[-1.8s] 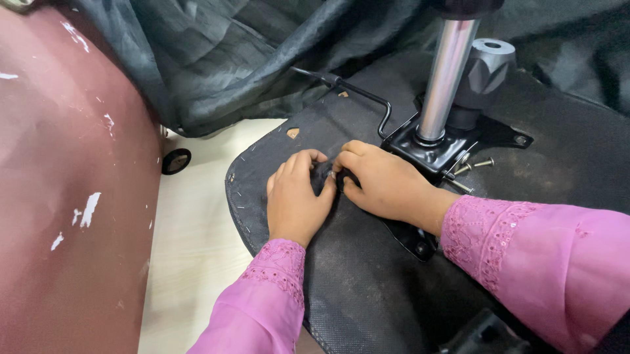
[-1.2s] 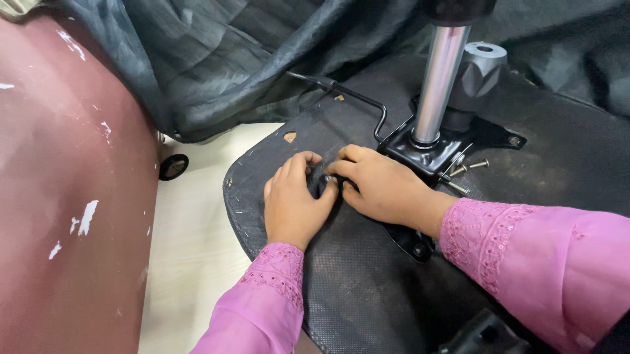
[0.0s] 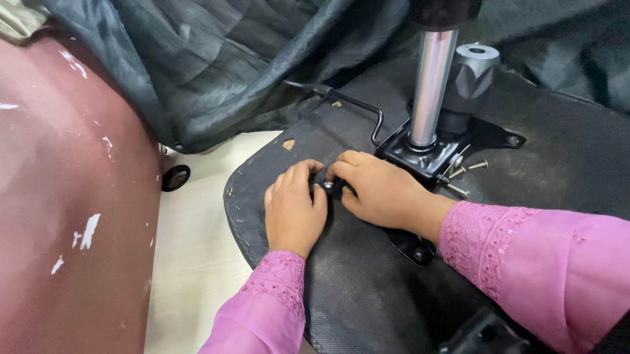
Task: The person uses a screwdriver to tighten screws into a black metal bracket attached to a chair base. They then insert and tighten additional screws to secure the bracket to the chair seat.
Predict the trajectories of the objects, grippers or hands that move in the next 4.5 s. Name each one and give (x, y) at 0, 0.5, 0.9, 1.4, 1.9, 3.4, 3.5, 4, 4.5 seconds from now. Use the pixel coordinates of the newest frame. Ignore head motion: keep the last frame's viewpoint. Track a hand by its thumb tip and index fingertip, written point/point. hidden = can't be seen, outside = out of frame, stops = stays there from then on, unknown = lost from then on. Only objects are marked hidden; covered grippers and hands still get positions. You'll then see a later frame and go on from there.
left hand: (318, 186)/(317, 167) (332, 188)/(321, 172) (330, 189)/(324, 186) (335, 196)/(331, 186) (341, 202)/(328, 178) (339, 201)/(327, 180) (337, 201)/(328, 182) (336, 199)/(326, 184) (336, 201)/(326, 190)

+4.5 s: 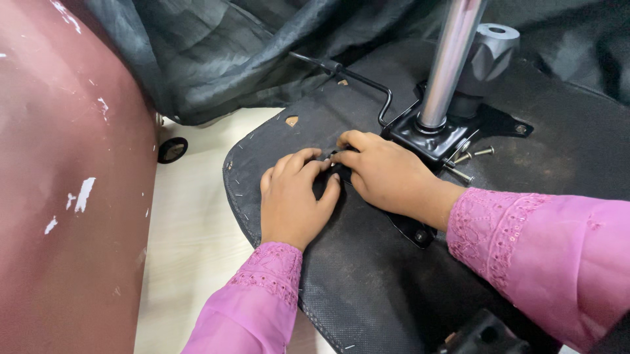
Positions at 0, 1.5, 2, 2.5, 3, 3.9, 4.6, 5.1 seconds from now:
left hand: (335, 178)/(326, 166) (337, 180)/(328, 153) (368, 186)/(322, 148) (368, 190)/(320, 136) (359, 190)/(318, 136) (355, 194)/(326, 152) (355, 193)/(326, 163) (367, 192)/(317, 157)
right hand: (355, 174)/(334, 159) (353, 168)/(336, 163) (360, 153)/(339, 131) (352, 169)/(336, 156) (352, 173)/(334, 160) (351, 178)/(336, 165) (349, 180)/(333, 165) (335, 165)/(335, 159)

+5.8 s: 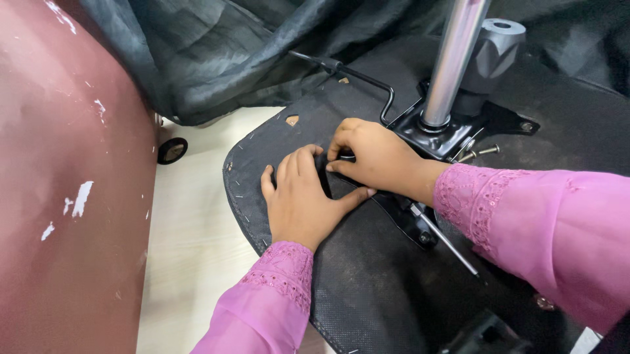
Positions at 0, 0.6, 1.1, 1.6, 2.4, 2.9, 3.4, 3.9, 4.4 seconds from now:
right hand: (333, 169)/(335, 158) (336, 167)/(337, 161) (342, 165)/(329, 164) (337, 168)/(341, 160) (337, 165)/(334, 158) (341, 168)/(324, 161) (335, 169)/(334, 157) (352, 165)/(333, 170) (347, 157)/(332, 162)

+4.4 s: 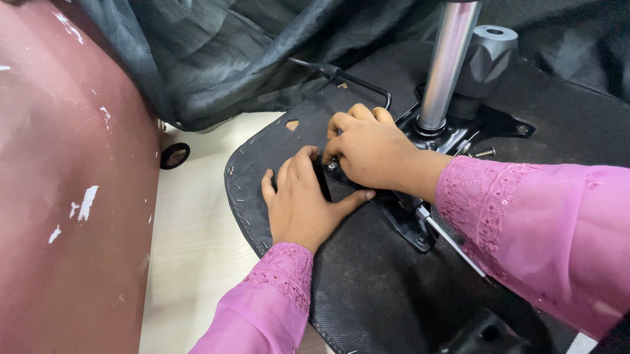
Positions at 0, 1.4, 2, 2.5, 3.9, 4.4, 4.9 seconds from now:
black-handled screwdriver: (422, 211) (422, 211) (422, 211) (423, 218) (547, 172) (620, 128) (554, 125)
small silver screw: (333, 165) (332, 163) (332, 163) (332, 163) (319, 155) stops
left hand: (371, 197)/(311, 153) (347, 180)/(322, 173) (350, 179)/(327, 178) (348, 176)/(326, 143) (330, 154)/(319, 146) (335, 149)/(320, 151) (326, 153)/(317, 146)
right hand: (346, 161)/(330, 165) (363, 176)/(361, 163) (366, 174)/(364, 164) (365, 172)/(358, 139) (421, 126)/(394, 112) (494, 91)/(474, 73) (513, 56)/(519, 31)

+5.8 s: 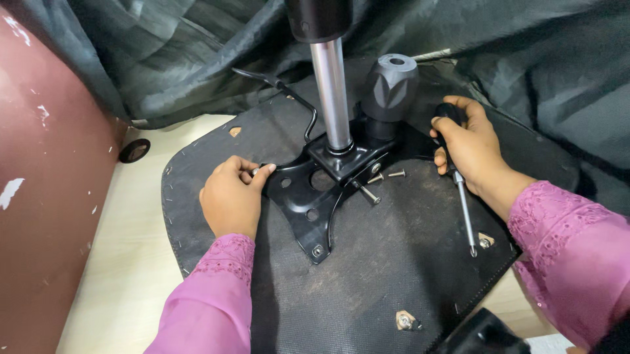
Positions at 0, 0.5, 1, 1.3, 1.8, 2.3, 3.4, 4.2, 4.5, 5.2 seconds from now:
black-handled screwdriver: (457, 175) (459, 177) (458, 181) (460, 181) (461, 183) (462, 185) (461, 184) (458, 189) (457, 184) (463, 181)
small silver screw: (257, 171) (259, 171) (259, 168) (259, 166) (259, 163) (259, 163) (260, 163) (258, 151) (312, 171) (370, 179)
left hand: (272, 170)/(254, 175) (264, 171)/(260, 168) (270, 164)/(256, 171) (264, 168)/(261, 161) (268, 164)/(257, 167) (263, 165)/(266, 153) (267, 161)/(261, 161) (261, 144)/(252, 155) (322, 162)/(308, 164) (402, 182)/(401, 168)
right hand: (436, 122)/(447, 100) (438, 123)/(450, 100) (437, 125)/(450, 102) (441, 126)/(455, 103) (443, 127)/(456, 103) (443, 129)/(457, 105) (441, 128)/(454, 105) (432, 135)/(441, 113) (428, 136)/(438, 109) (426, 137)/(428, 110)

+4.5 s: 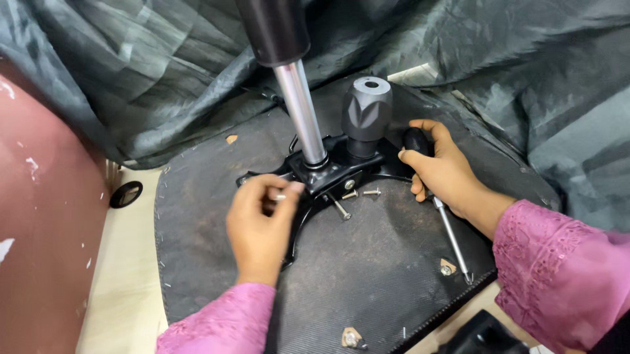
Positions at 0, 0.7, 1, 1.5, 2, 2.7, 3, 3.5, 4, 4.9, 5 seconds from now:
black chair seat with metal bracket and gas cylinder: (325, 206) (325, 206) (325, 206) (331, 206) (329, 206) (333, 215) (329, 220) (340, 218) (338, 222) (330, 226) (331, 227)
black-handled screwdriver: (436, 201) (439, 197) (447, 192) (472, 154) (488, 160) (510, 184) (483, 160) (479, 157) (488, 167) (457, 135) (441, 131)
small silver screw: (282, 197) (336, 202) (361, 205) (361, 205) (361, 205) hidden hidden hidden hidden hidden hidden
left hand: (295, 187)/(282, 189) (374, 203)/(371, 189) (346, 181)/(295, 148) (357, 187)/(290, 140) (352, 187)/(286, 137) (335, 196)/(272, 138) (373, 191)/(337, 138) (394, 182)/(354, 112) (400, 179)/(349, 112) (392, 182)/(344, 126) (390, 184)/(343, 127)
right hand: (403, 154)/(413, 126) (400, 155)/(403, 128) (401, 161)/(398, 133) (413, 160)/(437, 105) (431, 158)/(449, 124) (452, 194)/(454, 162) (423, 170)/(432, 127) (426, 171)/(429, 123) (433, 181)/(443, 132) (425, 139)/(419, 117) (403, 137)/(401, 110)

